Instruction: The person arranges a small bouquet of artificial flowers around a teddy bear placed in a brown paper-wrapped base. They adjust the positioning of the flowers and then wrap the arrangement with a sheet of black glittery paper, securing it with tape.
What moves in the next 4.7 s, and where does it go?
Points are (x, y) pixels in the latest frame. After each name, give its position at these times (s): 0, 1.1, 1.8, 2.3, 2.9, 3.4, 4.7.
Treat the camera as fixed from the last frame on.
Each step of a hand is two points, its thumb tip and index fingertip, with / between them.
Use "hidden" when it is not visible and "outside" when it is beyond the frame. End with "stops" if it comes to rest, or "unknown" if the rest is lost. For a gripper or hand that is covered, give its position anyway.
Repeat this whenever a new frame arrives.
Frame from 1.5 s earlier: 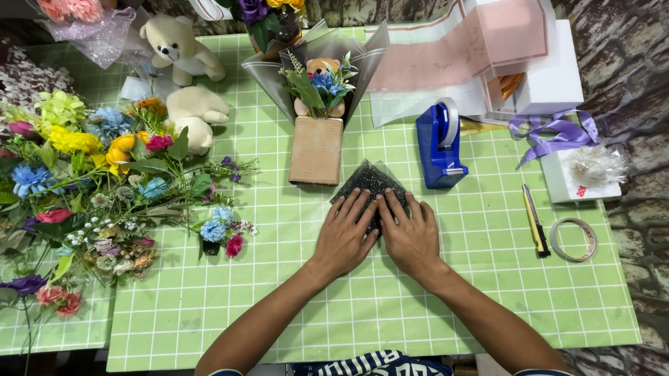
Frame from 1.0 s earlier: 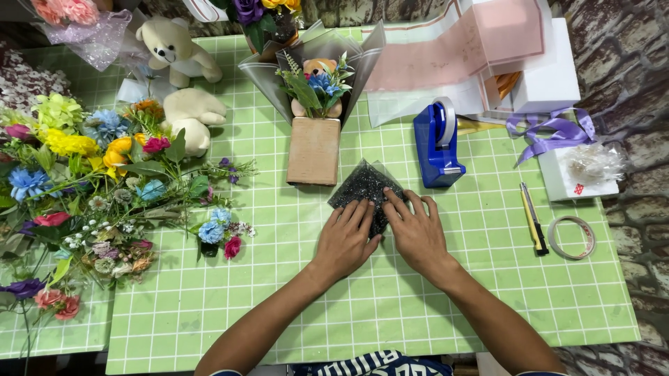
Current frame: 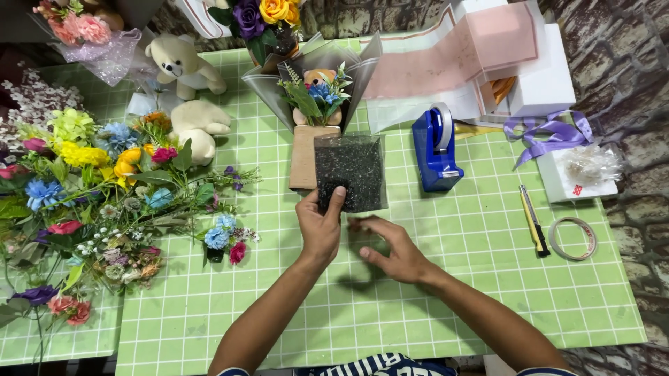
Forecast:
black glittery wrapping sheet: (350, 173) (363, 195) (345, 202) (339, 188) (337, 182) stops
teddy bear bouquet with brown base: (317, 113) (328, 148) (337, 167) stops
left hand: (339, 186)/(345, 193) (331, 216)/(310, 186) (345, 210)/(335, 199) (332, 192)/(323, 185) (343, 210)/(344, 204) (345, 203)/(346, 192) (346, 205)/(349, 191)
right hand: (357, 249)/(348, 226) (362, 200)/(361, 188) (338, 201)/(355, 215) (354, 199)/(369, 190) (346, 208)/(345, 200) (348, 210)/(347, 200) (343, 241)/(350, 203)

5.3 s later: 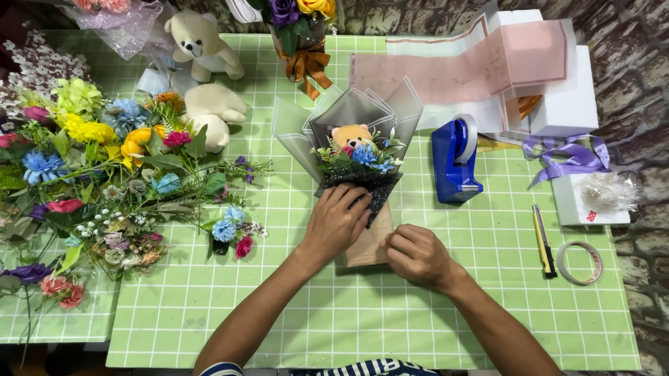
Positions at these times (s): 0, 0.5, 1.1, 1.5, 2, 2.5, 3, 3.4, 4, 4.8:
black glittery wrapping sheet: (366, 188) (362, 187) (362, 185) (360, 191) (362, 190) (361, 190) (362, 199) (364, 202) (368, 209) (362, 208)
left hand: (371, 209)/(371, 198) (373, 216)/(372, 208) (371, 215)/(372, 208) (368, 223)/(375, 209) (371, 221)/(378, 207) (372, 218)/(373, 203) (361, 208)/(348, 201) (342, 197)/(340, 189) (363, 204)/(364, 194) (356, 189)/(340, 174)
right hand: (383, 247)/(392, 255) (380, 247)/(393, 256) (377, 232)/(377, 210) (372, 234)/(378, 207) (374, 238)/(378, 212) (394, 197)/(409, 177) (380, 189)/(380, 186) (388, 195)/(379, 189) (374, 203)/(377, 201) (363, 215)/(366, 202)

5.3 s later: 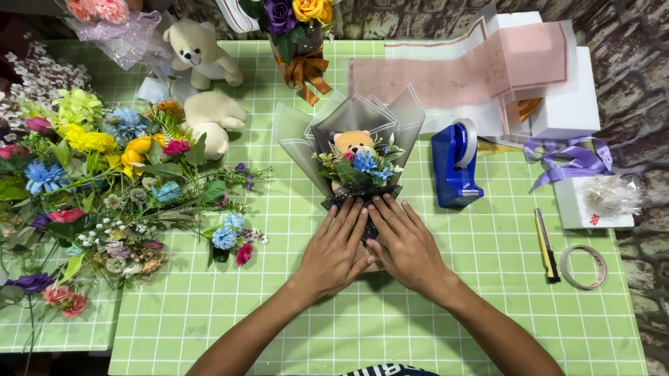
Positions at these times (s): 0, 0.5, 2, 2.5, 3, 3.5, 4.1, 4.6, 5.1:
left hand: (376, 256)/(367, 213) (373, 255)/(372, 211) (373, 228)/(373, 208) (373, 229)/(373, 208) (374, 230)/(373, 208) (374, 231)/(373, 207) (373, 231)/(379, 205) (375, 231)/(364, 224) (375, 231)/(365, 224)
right hand: (367, 239)/(367, 209) (393, 205)/(403, 190) (476, 170)/(461, 173) (481, 170)/(472, 178) (471, 208)/(473, 225) (393, 226)/(382, 197) (377, 218)/(386, 195) (386, 221)/(396, 202) (391, 226)/(397, 205)

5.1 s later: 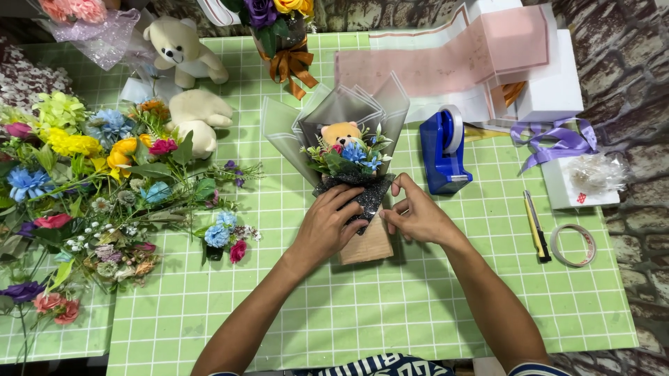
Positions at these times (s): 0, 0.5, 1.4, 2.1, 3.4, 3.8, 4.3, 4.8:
black glittery wrapping sheet: (366, 196) (367, 196) (367, 195) (369, 195) (364, 197) (369, 195) (361, 179) (363, 173)
teddy bear bouquet with brown base: (349, 167) (349, 167) (349, 167) (349, 167) (349, 167) (351, 166) (330, 171) (327, 177)
left hand: (369, 221)/(358, 215) (369, 221)/(358, 214) (371, 221)/(361, 214) (371, 220)/(361, 213) (372, 221)/(358, 193) (372, 221)/(364, 208) (381, 253)/(375, 205) (373, 201)/(376, 193)
right hand: (384, 215)/(390, 195) (391, 212)/(381, 212) (382, 214)/(385, 219) (401, 220)/(381, 216) (371, 221)/(361, 204) (370, 267)/(371, 236) (416, 203)/(409, 202) (393, 221)/(391, 177)

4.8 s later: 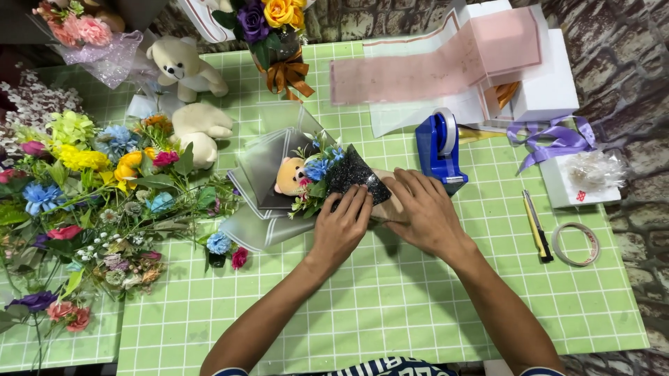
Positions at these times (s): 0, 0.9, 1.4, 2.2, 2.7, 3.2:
right hand: (388, 224)/(384, 180) (456, 155)/(445, 166) (454, 203)/(451, 217) (376, 189)/(364, 159) (375, 193)/(375, 172) (382, 193)/(389, 183)

